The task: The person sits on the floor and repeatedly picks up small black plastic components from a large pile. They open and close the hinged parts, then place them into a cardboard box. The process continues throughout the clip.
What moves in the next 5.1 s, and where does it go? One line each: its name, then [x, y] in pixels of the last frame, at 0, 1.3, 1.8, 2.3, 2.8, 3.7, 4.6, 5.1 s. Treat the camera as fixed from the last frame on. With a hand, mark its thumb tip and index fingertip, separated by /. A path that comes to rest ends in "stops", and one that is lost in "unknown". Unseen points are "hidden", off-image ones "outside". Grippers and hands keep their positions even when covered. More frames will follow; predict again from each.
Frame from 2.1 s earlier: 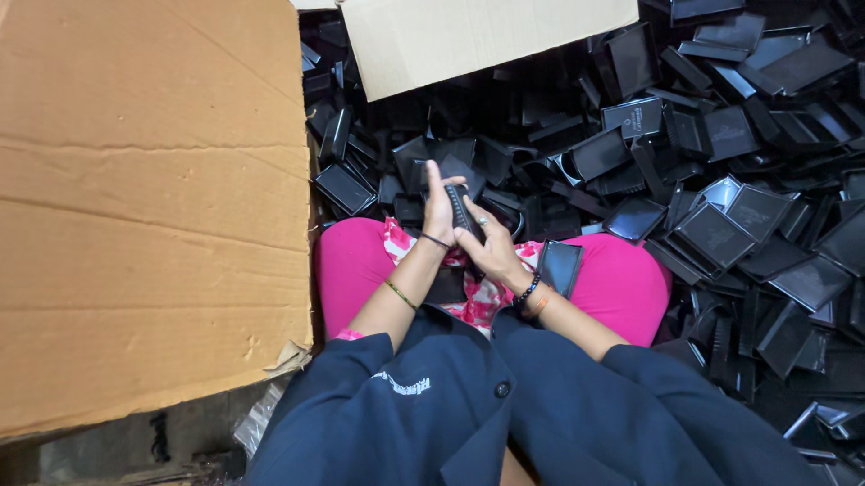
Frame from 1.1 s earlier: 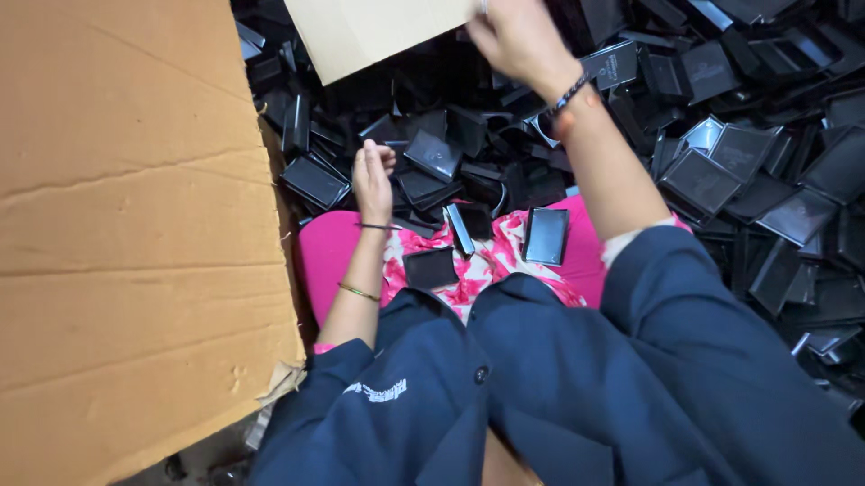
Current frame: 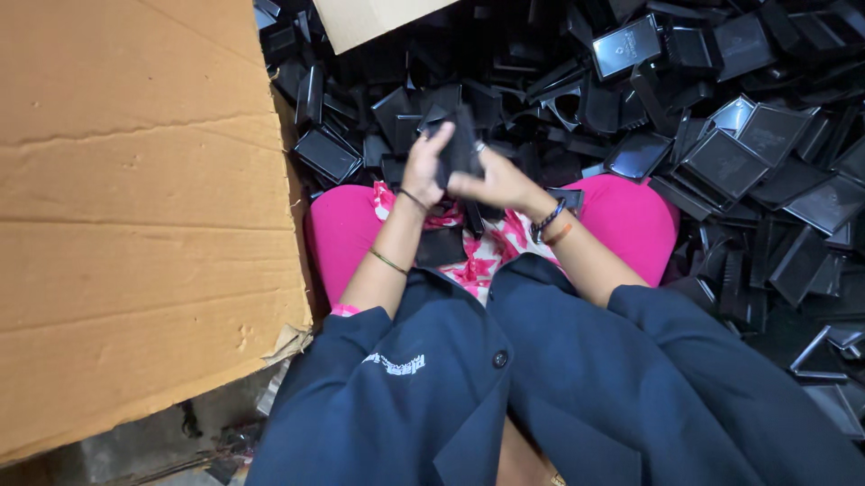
black hinged plastic case: hidden hidden hidden hidden hidden hidden [486, 97] [444, 129]
black plastic case part: hidden hidden hidden hidden hidden hidden [545, 160] [518, 132]
left hand: [449, 125]/[462, 121] [409, 114]/[447, 113] [408, 117]/[440, 106] [394, 121]/[434, 131] [322, 25]/[310, 26] [409, 34]/[420, 37] [509, 120]/[478, 66] [412, 96]/[455, 101]
right hand: [453, 189]/[454, 152] [443, 160]/[452, 124] [445, 171]/[454, 136] [458, 180]/[469, 155] outside [423, 108]/[420, 94] [550, 158]/[561, 144] [508, 153]/[524, 126]

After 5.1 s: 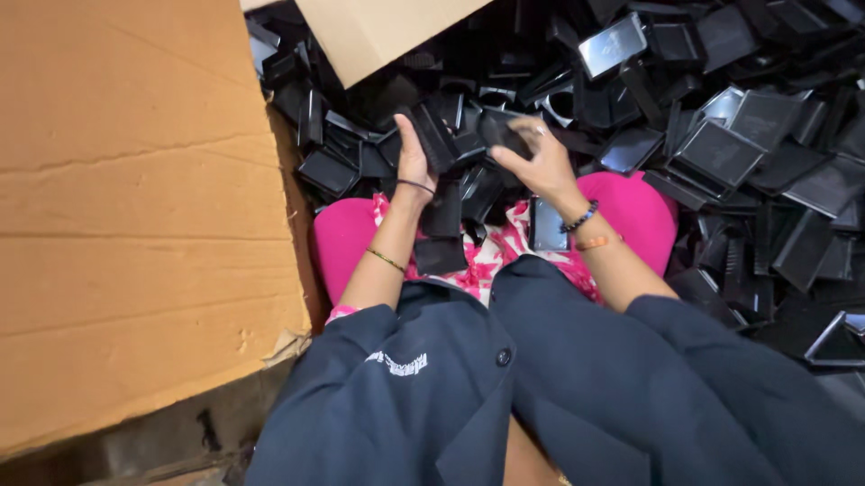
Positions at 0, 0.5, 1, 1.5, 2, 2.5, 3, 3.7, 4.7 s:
black hinged plastic case: [432, 138] [457, 154] [442, 182] hidden hidden hidden hidden hidden hidden
black plastic case part: [504, 135] [468, 154] [450, 186] hidden hidden hidden hidden hidden hidden
black ribbed plastic case: hidden hidden hidden hidden hidden [429, 152] [431, 158] [429, 170] hidden
left hand: [399, 108]/[442, 110] [430, 141]/[467, 134] [431, 160]/[426, 144] [382, 162]/[385, 156] [389, 155]/[402, 156] [392, 131]/[438, 123] [372, 149]/[424, 131] [389, 146]/[424, 136] [416, 120]/[400, 98]
right hand: [496, 156]/[511, 129] [453, 164]/[463, 131] [451, 185]/[450, 160] [399, 22]/[412, 5] [399, 55]/[381, 29] [438, 186]/[443, 153] [437, 191]/[450, 152] [434, 206]/[437, 164] [391, 56]/[399, 45]

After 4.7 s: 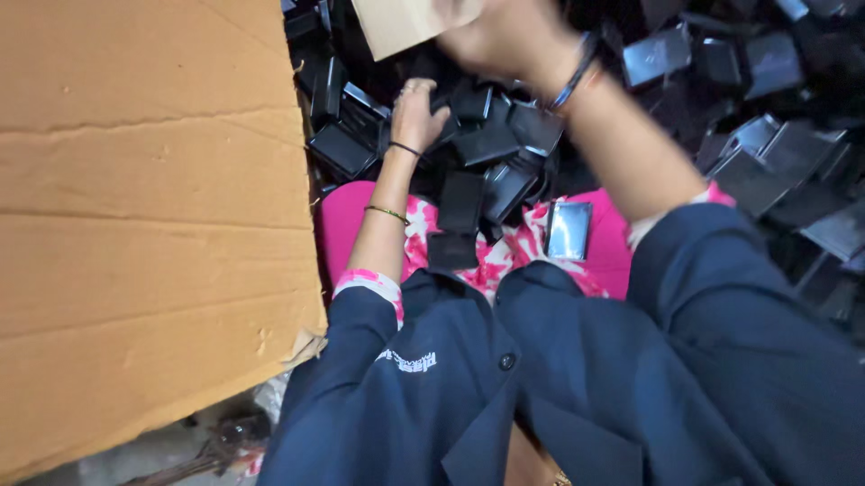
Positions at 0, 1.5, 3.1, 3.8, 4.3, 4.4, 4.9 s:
black plastic case part: hidden hidden hidden hidden [581, 154] [581, 146] [609, 117]
left hand: [448, 108]/[435, 82] [419, 117]/[438, 103] [364, 107]/[377, 112] [528, 45]/[519, 33] outside outside [559, 78]/[563, 41]
right hand: [447, 40]/[458, 28] [454, 153]/[467, 116] unknown

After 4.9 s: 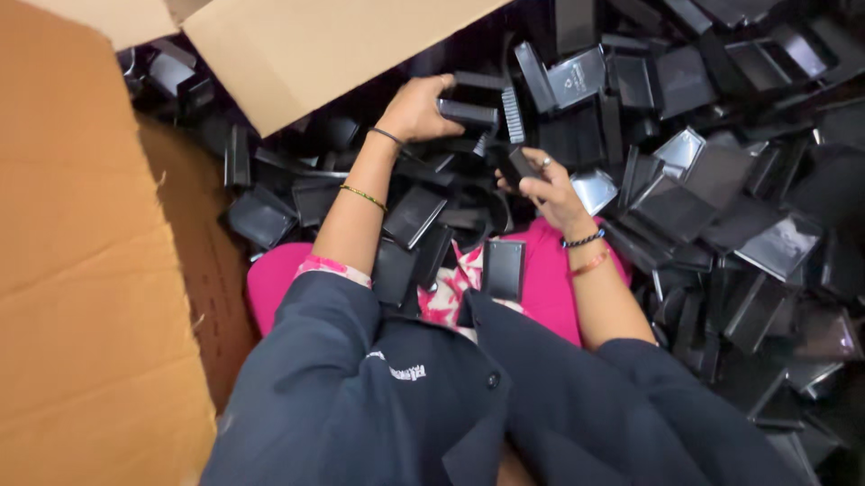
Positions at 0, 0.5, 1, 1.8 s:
black plastic case part: [518, 165] [517, 205] [456, 246] [388, 307]
black hinged plastic case: [468, 113] [430, 201] [350, 247] [368, 296]
left hand: [460, 132]/[459, 91] [425, 221]/[411, 186] [364, 239]/[324, 244] [329, 272]/[351, 244]
right hand: [524, 184]/[516, 153] [527, 222]/[511, 190] [457, 276]/[466, 224] [380, 339]/[382, 300]

